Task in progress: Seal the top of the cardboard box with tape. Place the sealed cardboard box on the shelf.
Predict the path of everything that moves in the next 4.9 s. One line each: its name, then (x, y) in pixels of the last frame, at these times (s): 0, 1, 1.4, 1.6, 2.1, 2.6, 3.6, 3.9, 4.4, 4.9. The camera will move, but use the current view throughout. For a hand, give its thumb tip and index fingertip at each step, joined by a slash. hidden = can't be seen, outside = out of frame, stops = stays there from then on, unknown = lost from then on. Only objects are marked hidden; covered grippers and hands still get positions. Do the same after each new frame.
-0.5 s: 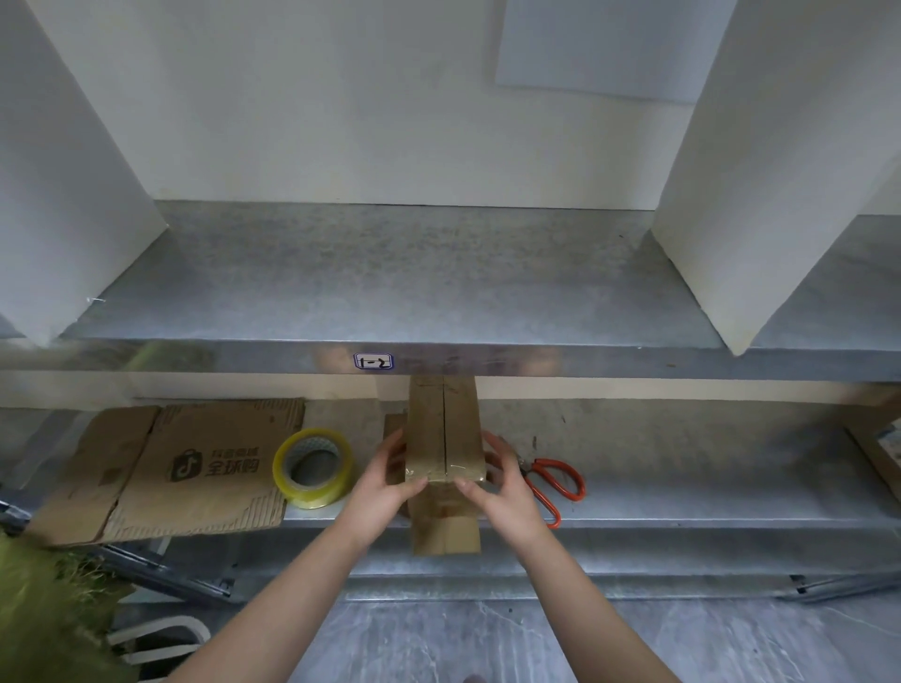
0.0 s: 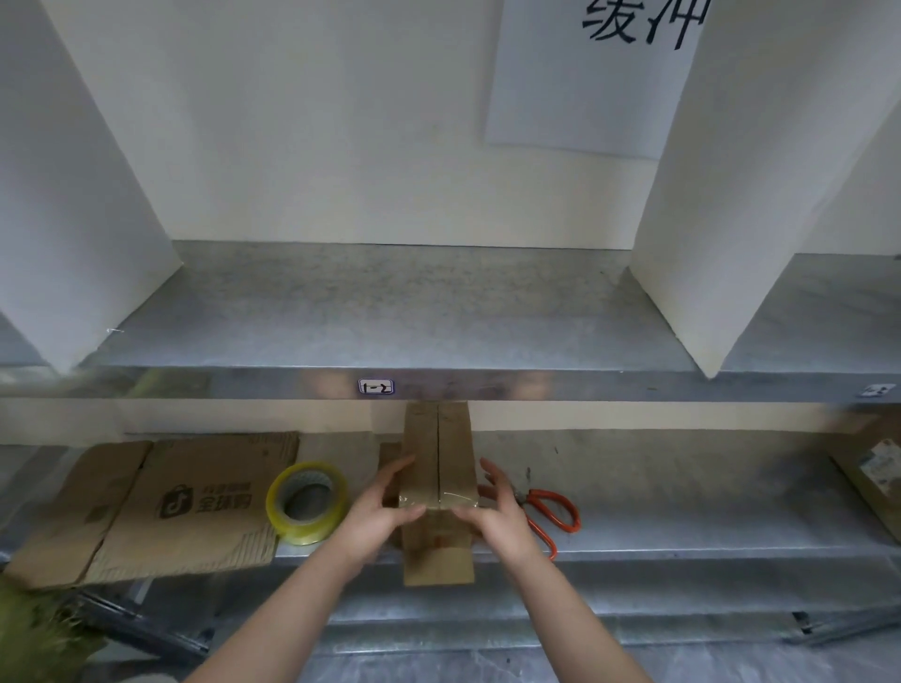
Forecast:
small brown cardboard box: (438, 483) (427, 466) (424, 488) (426, 479) (426, 480) (416, 486) (800, 523) (888, 503) (897, 478) (895, 476)
left hand: (430, 507)/(415, 453) (417, 491)/(399, 454) (422, 546)/(406, 520) (436, 543)/(417, 512) (429, 541)/(419, 545) (411, 541)/(389, 551) (799, 594)/(769, 560) (888, 567)/(859, 541) outside/(875, 496) outside/(860, 483)
right hand: (449, 506)/(474, 459) (447, 512)/(471, 453) (438, 551)/(476, 488) (444, 542)/(475, 480) (447, 550)/(474, 480) (503, 561)/(512, 495) outside outside outside outside

